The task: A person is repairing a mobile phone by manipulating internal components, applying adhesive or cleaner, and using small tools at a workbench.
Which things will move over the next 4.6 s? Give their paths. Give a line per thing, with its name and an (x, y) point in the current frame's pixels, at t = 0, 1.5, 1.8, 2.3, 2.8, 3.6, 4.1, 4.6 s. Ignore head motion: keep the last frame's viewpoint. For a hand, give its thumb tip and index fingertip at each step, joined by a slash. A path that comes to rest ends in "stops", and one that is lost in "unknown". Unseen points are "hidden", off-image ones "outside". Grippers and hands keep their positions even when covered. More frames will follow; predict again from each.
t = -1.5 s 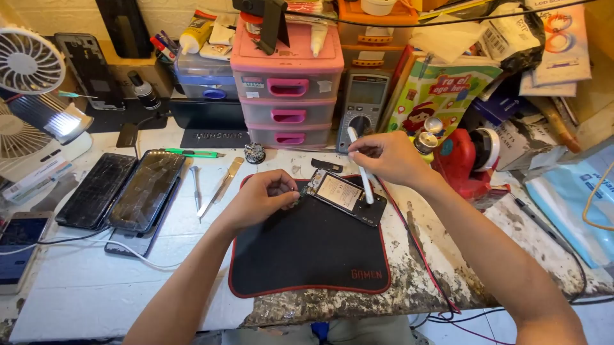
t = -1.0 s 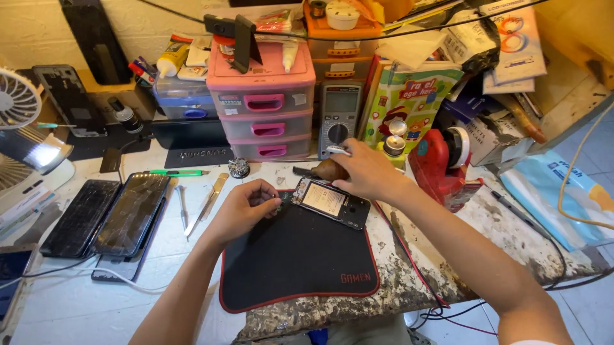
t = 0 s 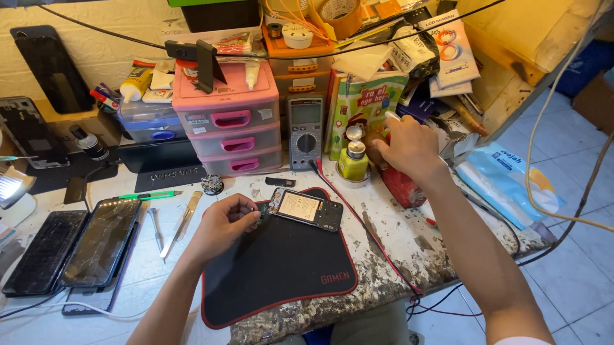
white toothbrush: (393, 117) (362, 144) (361, 145) (362, 136) (310, 234) (304, 238) stops
small green circuit board: (261, 212) (273, 219) (272, 219) (273, 218) (294, 242) stops
left hand: (257, 216)/(259, 212) (269, 224)/(271, 222) (269, 223)/(270, 220) (271, 222)/(272, 220) (292, 241)/(294, 240) (299, 248)/(294, 239) stops
right hand: (379, 144)/(387, 129) (373, 150)/(364, 148) (373, 151)/(364, 148) (375, 144)/(364, 135) (323, 234)/(311, 234) (325, 247)/(305, 235) (325, 248)/(305, 234) (322, 249)/(301, 237)

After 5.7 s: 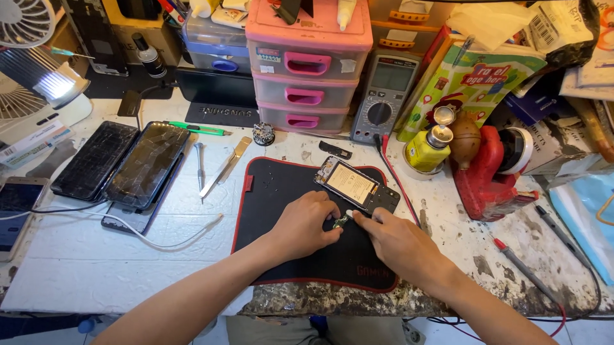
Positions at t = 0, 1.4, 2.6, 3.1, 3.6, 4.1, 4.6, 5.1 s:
white toothbrush: (352, 215) (348, 218) hidden (350, 136) (345, 155) (325, 160) (317, 167) (313, 166)
small green circuit board: (341, 221) (340, 222) hidden (313, 166) (322, 172) (300, 159) stops
left hand: (340, 230)/(336, 218) (339, 230)/(335, 218) (333, 205)/(338, 206) (308, 174)/(316, 167) (316, 168)/(315, 174) (302, 162)/(301, 164) (304, 166)/(308, 166) (304, 165)/(307, 166)

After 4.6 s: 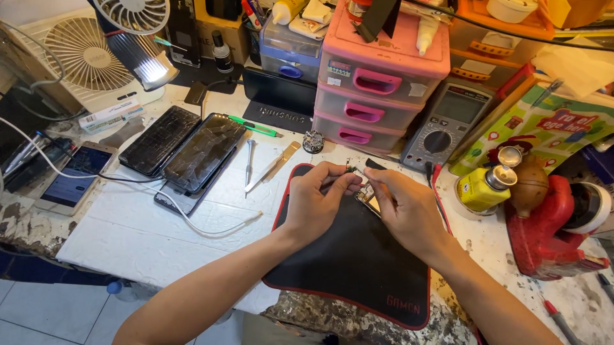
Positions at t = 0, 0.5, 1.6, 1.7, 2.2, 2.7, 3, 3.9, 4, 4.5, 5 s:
white toothbrush: (363, 177) (359, 176) (393, 174) (393, 174) (395, 174) (394, 174) (394, 173) (369, 179) (361, 178) (369, 176) (388, 157)
small green circuit board: (350, 172) (350, 169) (365, 182) (366, 181) (374, 177) (376, 178) (367, 181) (355, 174) (353, 172) (355, 173) (359, 172)
left hand: (350, 175)/(354, 176) (350, 173)/(352, 175) (358, 189)/(368, 179) (360, 191)/(369, 182) (361, 189)/(376, 184) (362, 189)/(375, 180) (365, 190)/(365, 182) (351, 176)/(354, 173) (351, 176)/(353, 172) (352, 175)/(354, 176) (354, 175)/(358, 177)
right hand: (373, 179)/(367, 175) (370, 186)/(363, 184) (380, 174)/(377, 178) (379, 175)/(376, 179) (377, 176)/(375, 167) (377, 176)/(374, 171) (380, 174)/(374, 174) (369, 182)/(368, 177) (365, 186)/(364, 184) (371, 181)/(372, 181) (393, 163)/(389, 156)

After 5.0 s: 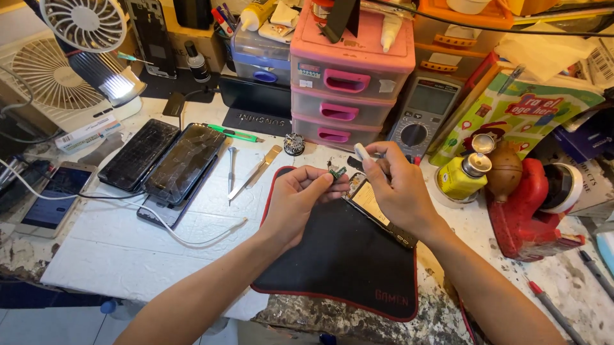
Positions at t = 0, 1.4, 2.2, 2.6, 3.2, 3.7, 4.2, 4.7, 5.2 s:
white toothbrush: (365, 155) (375, 167) (487, 165) (415, 155) (342, 179) stops
small green circuit board: (337, 172) (345, 189) (352, 193) (350, 190) (333, 182) stops
left hand: (333, 176)/(337, 178) (346, 193)/(346, 186) (350, 197)/(350, 191) (349, 192)/(349, 189) (333, 182)/(332, 180) (333, 186)/(335, 182) (335, 188)/(336, 189) stops
right hand: (369, 161)/(365, 155) (368, 171)/(365, 167) (494, 161)/(487, 170) (431, 166)/(416, 159) (358, 188)/(345, 180) (356, 183)/(345, 176) (350, 186)/(340, 180) (347, 190)/(337, 188) (350, 185)/(341, 180)

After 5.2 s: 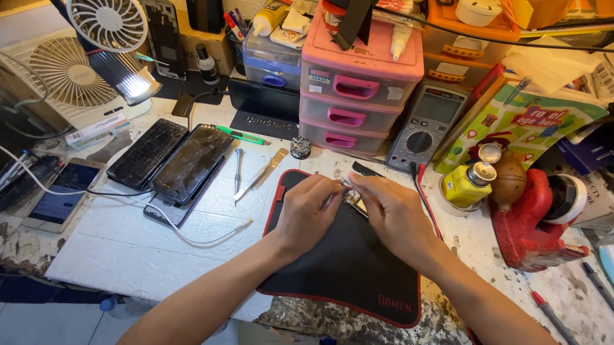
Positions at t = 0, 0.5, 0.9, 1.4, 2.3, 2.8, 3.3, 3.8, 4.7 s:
right hand: (358, 187)/(349, 181) (356, 194)/(346, 188) (366, 180)/(359, 176) (363, 188)/(353, 184) (366, 177)/(357, 171) (355, 189)/(346, 186) (358, 188)/(349, 182) (355, 188)/(346, 185) (369, 180)/(357, 178)

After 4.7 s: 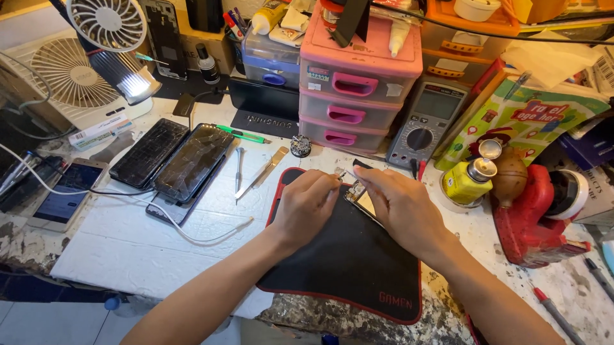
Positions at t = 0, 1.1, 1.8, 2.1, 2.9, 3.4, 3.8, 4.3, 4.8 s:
white toothbrush: (352, 171) (372, 189) (371, 186) (372, 186) (376, 181) (383, 171) (382, 172) (506, 167) (495, 170)
small green circuit board: (341, 176) (349, 194) (348, 194) (349, 194) (365, 197) (370, 196) (354, 184) (350, 182) (349, 182)
left hand: (337, 183)/(340, 187) (350, 198)/(345, 203) (348, 196)/(341, 201) (351, 198)/(344, 202) (371, 219)/(372, 213) (371, 218)/(377, 209) (350, 193)/(347, 185) (347, 191)/(347, 184) (344, 187)/(346, 183)
right hand: (367, 178)/(355, 177) (358, 189)/(352, 183) (357, 188)/(350, 184) (357, 192)/(351, 186) (365, 189)/(357, 187) (374, 183)/(365, 182) (378, 173)/(372, 170) (513, 173)/(505, 164) (500, 179)/(494, 156)

